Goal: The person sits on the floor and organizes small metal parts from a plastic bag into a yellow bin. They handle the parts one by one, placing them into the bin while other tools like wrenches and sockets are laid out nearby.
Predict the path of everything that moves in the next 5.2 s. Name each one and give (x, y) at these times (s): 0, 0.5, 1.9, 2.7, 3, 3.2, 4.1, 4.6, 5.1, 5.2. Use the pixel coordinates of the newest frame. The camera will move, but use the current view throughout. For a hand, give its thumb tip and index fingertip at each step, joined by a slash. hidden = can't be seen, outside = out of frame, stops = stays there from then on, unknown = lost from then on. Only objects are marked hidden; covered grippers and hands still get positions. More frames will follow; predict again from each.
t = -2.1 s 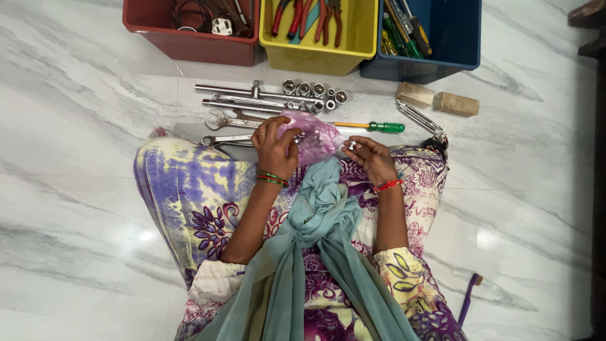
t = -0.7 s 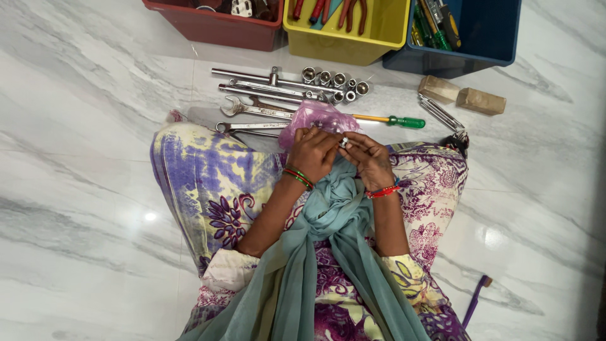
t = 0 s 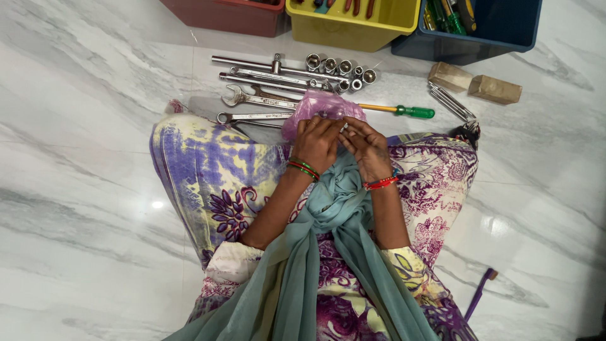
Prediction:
small silver nut: (345, 127) (339, 124) (323, 125) hidden hidden hidden hidden hidden hidden hidden
left hand: (333, 138)/(342, 120) (331, 134)/(337, 118) (324, 155)/(324, 131) (328, 149)/(334, 129) (326, 146)/(338, 127) (328, 147)/(341, 127) (343, 151)/(355, 136) (334, 143)/(348, 126) stops
right hand: (350, 133)/(346, 119) (345, 135)/(340, 116) (327, 146)/(325, 125) (332, 147)/(328, 123) (338, 148)/(334, 124) (341, 148)/(338, 125) (361, 142)/(356, 129) (368, 135)/(366, 127) (358, 146)/(358, 134) (354, 149)/(354, 134)

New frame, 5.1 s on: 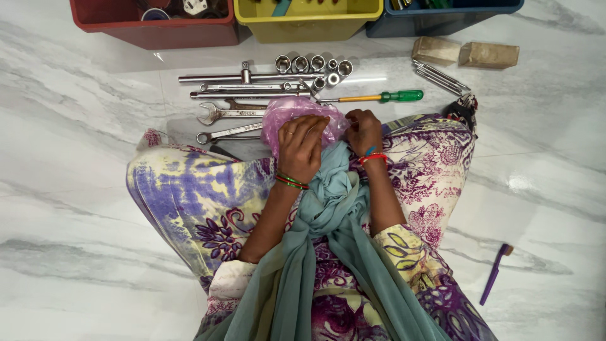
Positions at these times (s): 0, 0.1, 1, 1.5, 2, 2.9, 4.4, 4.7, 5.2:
small silver nut: hidden hidden (350, 114) (347, 116) (322, 129) (303, 128) hidden hidden hidden
left hand: (316, 138)/(327, 118) (316, 138)/(326, 118) (316, 136)/(325, 118) (314, 138)/(324, 118) (310, 139)/(318, 122) (298, 138)/(301, 119) (286, 140)/(268, 114) (285, 139)/(269, 114) (286, 133)/(261, 105)
right hand: (351, 128)/(349, 115) (348, 132)/(345, 116) (347, 121)/(352, 107) (344, 125)/(349, 107) (322, 139)/(325, 121) (309, 142)/(306, 120) (315, 134)/(309, 120) (325, 126)/(317, 116) (342, 122)/(333, 103)

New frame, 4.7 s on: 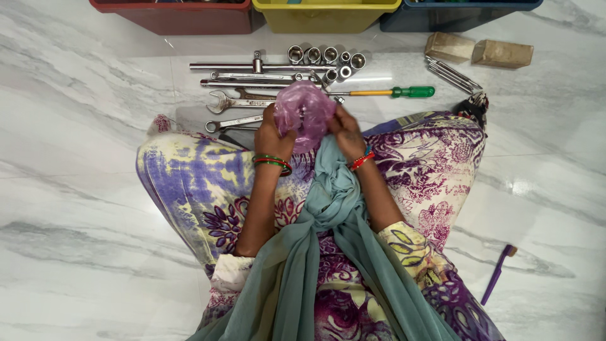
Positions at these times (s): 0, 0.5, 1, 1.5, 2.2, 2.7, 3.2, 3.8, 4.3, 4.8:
small silver nut: hidden hidden hidden (356, 105) (352, 109) (344, 115) (321, 121) (312, 122) (313, 120) (314, 117)
left hand: (291, 131)/(276, 105) (293, 124)/(269, 95) (303, 114)/(278, 88) (320, 124)/(319, 103) (325, 129)/(330, 110) (324, 131)/(331, 111) (312, 127)/(317, 112) (303, 125)/(309, 112) stops
right hand: (331, 120)/(324, 110) (348, 117)/(340, 97) (355, 116)/(357, 105) (353, 112)/(357, 96) (348, 116)/(354, 99) (340, 126)/(345, 106) (329, 130)/(324, 109) (321, 132)/(317, 112) (322, 132)/(319, 109) (323, 131)/(320, 107)

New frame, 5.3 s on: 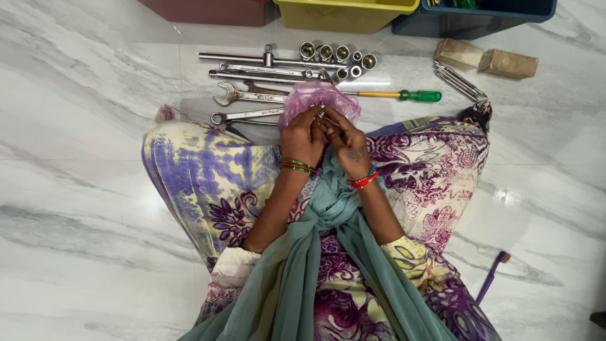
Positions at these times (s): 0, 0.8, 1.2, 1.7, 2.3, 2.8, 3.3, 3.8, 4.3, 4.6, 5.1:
pink plastic bag: (319, 104) (319, 104) (319, 104) (319, 104) (313, 105) (304, 104) (309, 103) (307, 108) stops
left hand: (314, 122)/(319, 105) (314, 121)/(317, 102) (323, 121)/(328, 95) (325, 121)/(331, 97) (321, 124)/(335, 98) (305, 118)/(311, 103) (314, 119)/(316, 88) (316, 125)/(315, 90) (325, 135)/(326, 100) (357, 148)/(370, 127) (356, 133)/(358, 112)
right hand: (328, 130)/(326, 108) (322, 135)/(319, 106) (333, 128)/(332, 100) (362, 118)/(359, 99) (343, 128)/(336, 104) (349, 122)/(348, 98) (334, 122)/(334, 104) (357, 116)/(357, 101) (372, 118)/(378, 100) (378, 120)/(381, 105) (375, 118)/(376, 105)

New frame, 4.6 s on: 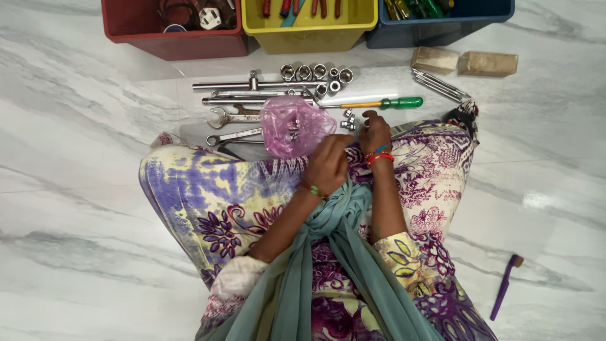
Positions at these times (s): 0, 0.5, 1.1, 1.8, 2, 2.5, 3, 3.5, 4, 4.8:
small silver nut: (350, 127) (350, 127) (351, 126) (357, 118) (354, 118) (315, 124) (287, 127) hidden hidden hidden
left hand: (338, 154)/(346, 133) (348, 142)/(348, 122) (354, 139)/(346, 121) (369, 139)/(351, 116) (366, 141)/(350, 116) (316, 151)/(305, 123) (289, 152)/(279, 120) (283, 155)/(287, 129) (294, 158)/(302, 141) (344, 136)/(344, 115)
right hand: (365, 127)/(365, 113) (364, 126)/(363, 114) (362, 124)/(360, 115) (369, 123)/(368, 108) (367, 120)/(367, 107) (327, 131)/(326, 115) (294, 148)/(290, 129) (298, 149)/(297, 121) (346, 125)/(344, 108) (355, 127)/(355, 119)

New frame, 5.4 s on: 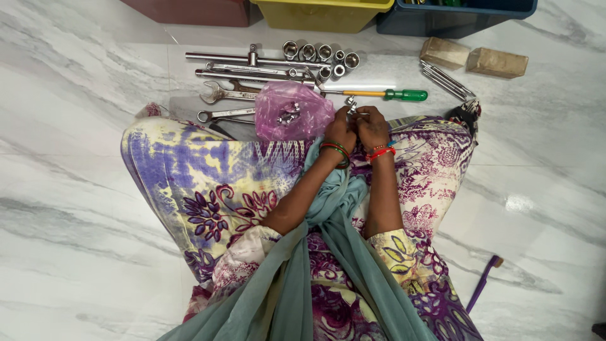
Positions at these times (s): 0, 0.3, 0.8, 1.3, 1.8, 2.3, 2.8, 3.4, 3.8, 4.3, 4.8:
small silver nut: (351, 112) (353, 113) (346, 114) (338, 114) (327, 115) (289, 123) (285, 123) hidden hidden hidden hidden
small silver nut: (353, 106) (353, 106) (353, 106) (353, 106) (353, 106) (353, 106) (353, 106) (353, 106) (353, 106) (353, 106) (343, 113)
left hand: (348, 129)/(348, 106) (348, 128)/(349, 105) (358, 135)/(358, 105) (354, 141)/(356, 107) (315, 139)/(322, 111) (278, 135)/(285, 113) (277, 134)/(283, 110) (276, 139)/(285, 115) (322, 145)/(337, 128) (341, 136)/(340, 118) (341, 127)/(345, 117)
right hand: (360, 122)/(358, 111) (362, 120)/(360, 109) (363, 121)/(357, 106) (360, 120)/(355, 105) (340, 129)/(332, 114) (299, 144)/(293, 123) (301, 143)/(295, 116) (344, 126)/(338, 107) (370, 117)/(365, 105) (363, 114)/(358, 103) (350, 113)/(348, 109)

